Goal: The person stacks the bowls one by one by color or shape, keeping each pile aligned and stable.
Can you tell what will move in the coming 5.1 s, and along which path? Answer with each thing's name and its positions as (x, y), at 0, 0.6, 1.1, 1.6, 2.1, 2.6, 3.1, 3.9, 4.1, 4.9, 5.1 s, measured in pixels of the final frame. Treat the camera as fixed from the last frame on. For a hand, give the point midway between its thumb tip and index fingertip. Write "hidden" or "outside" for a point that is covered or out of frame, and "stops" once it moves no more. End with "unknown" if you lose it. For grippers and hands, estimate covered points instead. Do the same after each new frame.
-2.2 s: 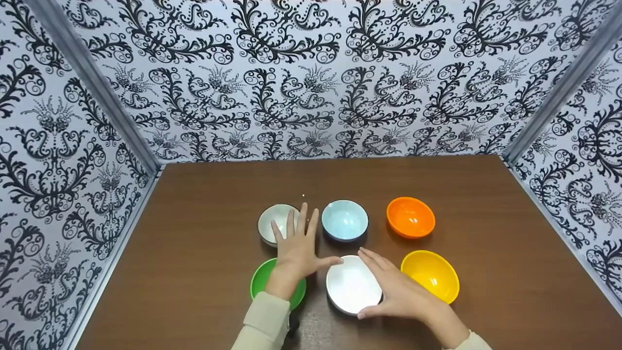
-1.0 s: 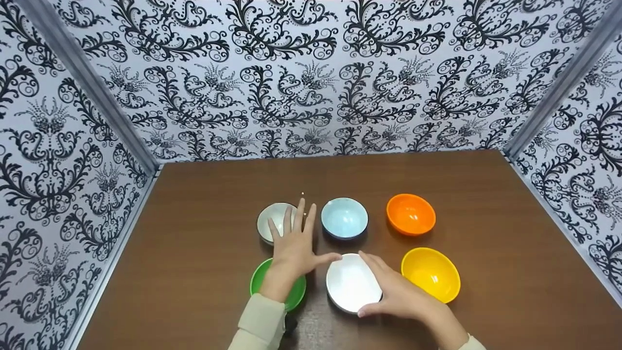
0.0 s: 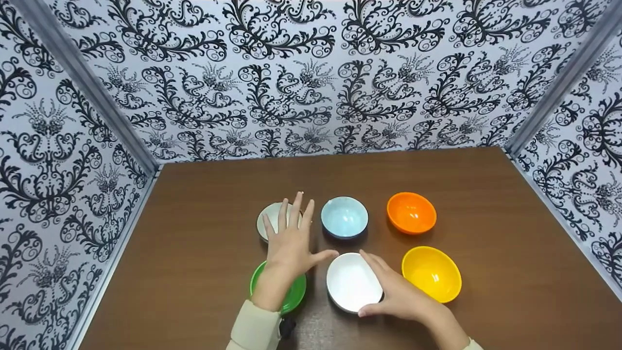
left hand: (327, 229) (322, 236) (316, 243) (310, 248) (298, 258) (285, 265) (270, 268) (245, 273) (244, 276) (257, 284) (257, 284)

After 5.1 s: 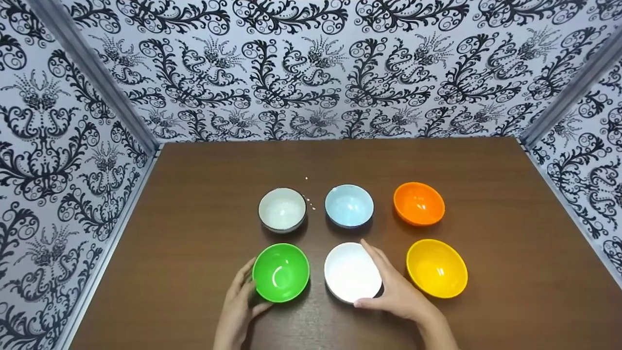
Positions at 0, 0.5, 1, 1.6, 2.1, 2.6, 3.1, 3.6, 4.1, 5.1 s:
green bowl: (281, 273) (281, 272) (282, 271) (290, 267) (310, 263) (329, 260) (340, 259) (346, 263) (353, 270) (353, 270)
left hand: (258, 271) (257, 270) (258, 271) (265, 265) (286, 258) (304, 254) (316, 251) (324, 253) (324, 260) (328, 265)

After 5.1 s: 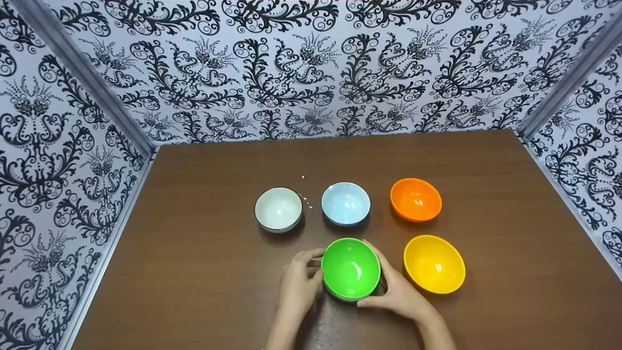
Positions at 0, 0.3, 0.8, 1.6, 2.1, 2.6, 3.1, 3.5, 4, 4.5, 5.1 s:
left hand: (325, 263) (325, 263) (325, 263) (324, 263) (325, 263) (325, 263) (324, 263) (304, 255) (277, 246) (268, 245) (260, 231)

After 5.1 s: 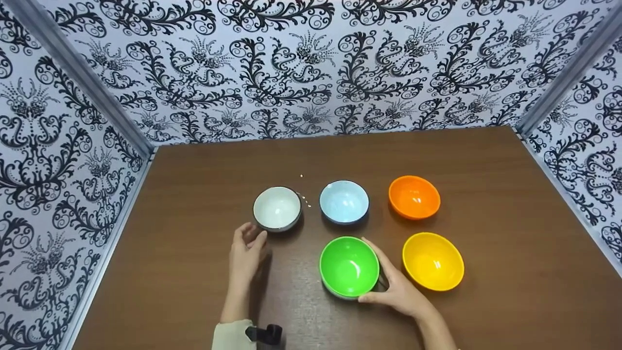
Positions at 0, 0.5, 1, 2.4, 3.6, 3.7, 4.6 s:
off-white bowl with dark rim: (277, 209) (277, 209) (277, 208) (277, 208) (281, 213) (283, 214) (301, 209)
left hand: (259, 230) (254, 221) (257, 218) (260, 218) (262, 223) (264, 223) (278, 214)

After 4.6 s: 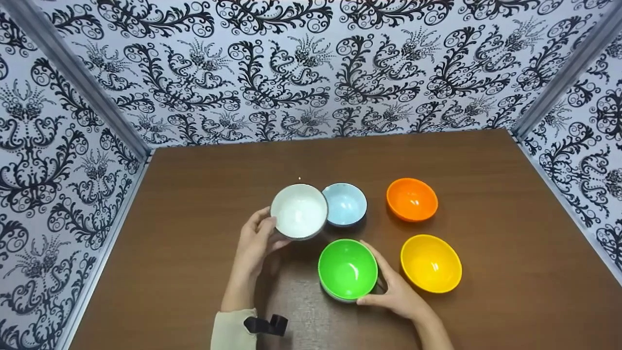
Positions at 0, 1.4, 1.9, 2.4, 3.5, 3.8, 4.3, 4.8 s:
off-white bowl with dark rim: (299, 211) (347, 253) (348, 262) stops
left hand: (277, 217) (328, 235) (331, 239) (334, 241) stops

